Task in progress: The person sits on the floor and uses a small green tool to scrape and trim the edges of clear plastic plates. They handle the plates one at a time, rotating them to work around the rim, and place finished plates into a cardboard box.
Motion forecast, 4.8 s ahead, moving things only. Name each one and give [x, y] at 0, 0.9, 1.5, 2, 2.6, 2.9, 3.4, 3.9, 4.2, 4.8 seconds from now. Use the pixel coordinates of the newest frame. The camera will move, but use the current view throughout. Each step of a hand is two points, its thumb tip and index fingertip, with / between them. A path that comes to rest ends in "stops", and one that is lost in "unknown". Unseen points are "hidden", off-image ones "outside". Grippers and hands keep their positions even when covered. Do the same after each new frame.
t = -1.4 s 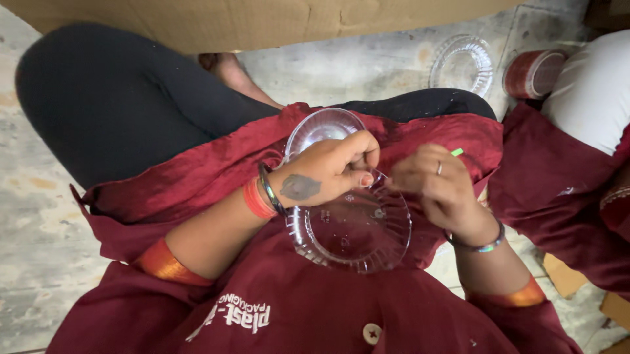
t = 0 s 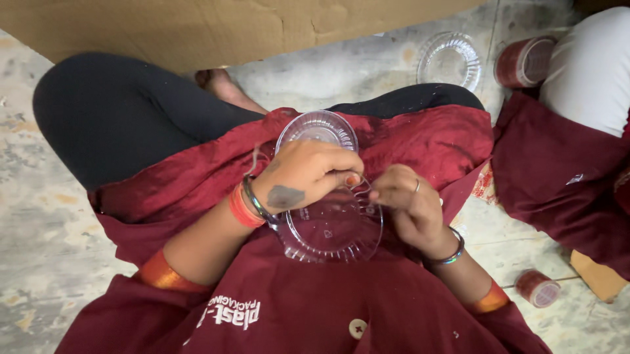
clear plastic plate: [330, 213] [323, 211] [324, 211] [324, 211] [318, 213] [317, 206] [323, 197] [333, 208] stops
small green scraping tool: hidden [401, 207] hidden hidden hidden [409, 195] [391, 200] [384, 170] [390, 169] [404, 168]
left hand: [355, 181]/[356, 176] [335, 170]/[339, 166] [339, 173]/[342, 170] [335, 171]/[341, 167] [326, 167]/[330, 164] [318, 152]/[316, 150] [324, 158]/[315, 133] [346, 158]/[339, 154] [342, 164]/[339, 164] [336, 165]/[336, 165]
right hand: [387, 200]/[378, 201] [369, 221]/[368, 216] [391, 192]/[385, 192] [388, 186]/[380, 182] [369, 208]/[372, 207] [366, 218]/[369, 214] [363, 197]/[370, 165] [388, 166]/[385, 154] [378, 191]/[374, 188] [380, 198]/[374, 197]

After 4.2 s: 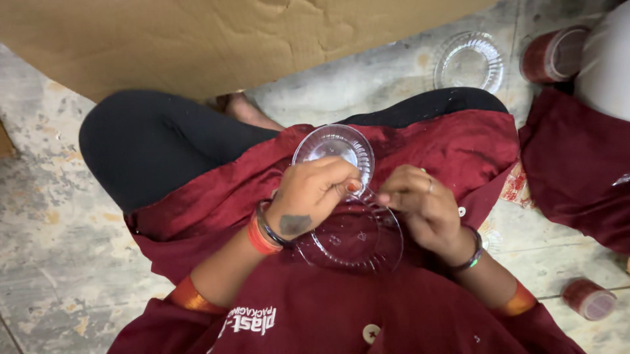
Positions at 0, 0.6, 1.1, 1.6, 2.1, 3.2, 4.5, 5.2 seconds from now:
clear plastic plate: [348, 230] [346, 229] [342, 229] [338, 198] [344, 216] [348, 221] [340, 219] [338, 198]
small green scraping tool: [406, 184] [420, 182] [421, 188] [397, 205] [402, 176] hidden [416, 207] [414, 201]
left hand: [355, 181]/[353, 180] [350, 181]/[351, 181] [342, 181]/[344, 179] [313, 148]/[319, 130] [353, 167]/[355, 157] [362, 174]/[361, 171] [345, 169]/[345, 168] [316, 143]/[320, 138]
right hand: [394, 205]/[389, 204] [397, 212]/[389, 214] [404, 211]/[394, 213] [378, 220]/[386, 173] [406, 170]/[395, 155] [399, 191]/[388, 188] [394, 224]/[389, 222] [408, 201]/[418, 167]

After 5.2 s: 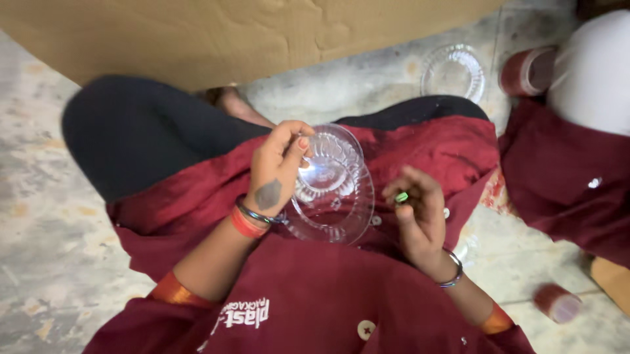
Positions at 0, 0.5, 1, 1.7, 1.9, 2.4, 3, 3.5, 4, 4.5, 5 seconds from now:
clear plastic plate: [327, 195] [338, 206] [334, 202] [336, 220] [329, 219] [318, 211] [347, 200] [349, 207] [349, 218] stops
small green scraping tool: [402, 198] [392, 200] [393, 205] [404, 178] [409, 212] [394, 220] [400, 181] [407, 170] [415, 158] [401, 133] [400, 132]
left hand: [307, 139]/[312, 134] [322, 171]/[355, 152] [308, 162]/[310, 145] [335, 168]/[336, 168] [323, 169]/[328, 169] [300, 164]/[305, 169] [318, 156]/[322, 133] [357, 185]/[352, 174] [352, 197]/[349, 190] [356, 193]/[354, 183] [356, 192]/[355, 183]
right hand: [395, 198]/[406, 165] [372, 200]/[366, 170] [374, 204]/[372, 161] [383, 200]/[368, 195] [378, 240]/[363, 227] [364, 240]/[350, 233] [375, 175]/[366, 156] [386, 153]/[371, 150] [403, 185]/[382, 188] [394, 183]/[377, 183] [394, 177]/[376, 180]

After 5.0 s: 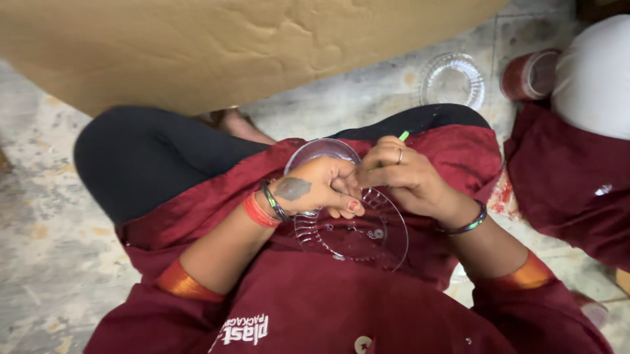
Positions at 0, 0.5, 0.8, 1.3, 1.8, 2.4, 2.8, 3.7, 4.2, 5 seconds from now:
clear plastic plate: [351, 227] [351, 226] [349, 228] [345, 222] [345, 224] [335, 220] [328, 182] [316, 167] [332, 196] [339, 226]
small green scraping tool: [396, 146] [397, 149] [419, 187] [420, 188] [409, 174] [420, 215] [392, 175] [385, 156] [402, 191] hidden
left hand: [355, 205]/[355, 197] [355, 206]/[357, 198] [351, 204]/[351, 198] [345, 195]/[344, 190] [347, 200]/[343, 193] [330, 197]/[328, 193] [296, 168]/[286, 137] [298, 140]/[306, 121] [330, 178]/[341, 154] [332, 196]/[340, 190]
right hand: [392, 191]/[373, 194] [392, 190]/[377, 192] [406, 200]/[392, 209] [402, 202]/[386, 209] [404, 195]/[381, 199] [391, 230]/[385, 231] [366, 211]/[388, 148] [384, 152]/[379, 124] [374, 191]/[371, 158] [386, 198]/[374, 194]

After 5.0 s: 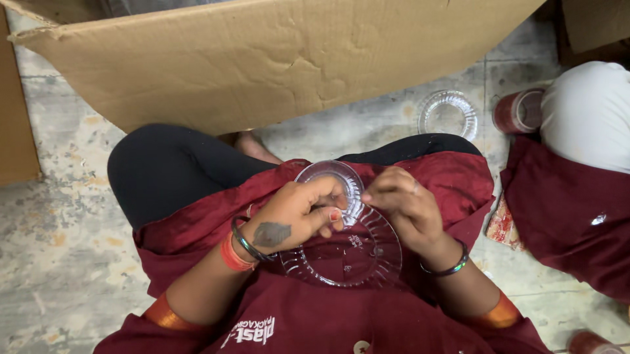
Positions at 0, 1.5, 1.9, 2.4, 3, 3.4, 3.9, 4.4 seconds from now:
clear plastic plate: [342, 243] [293, 172] [429, 115] [449, 117] stops
small green scraping tool: hidden [409, 240] [554, 203] [496, 132] [510, 135] [475, 158] [398, 174] [400, 177]
clear plastic plate: [329, 194] [329, 194] [329, 194] [329, 194] [329, 194] [321, 194] [315, 191] [337, 190]
left hand: [335, 211]/[343, 205] [271, 159]/[275, 153] [411, 123]/[437, 109] [443, 99]/[445, 65] [407, 140]/[394, 127] [312, 166]/[315, 162] [326, 156]/[328, 150] [334, 146]/[332, 138]
right hand: [386, 213]/[374, 207] [385, 252]/[375, 249] [561, 177]/[592, 175] [485, 105]/[492, 107] [493, 109]/[509, 109] [450, 145]/[456, 128] [371, 179]/[377, 158] [374, 177]/[373, 144]

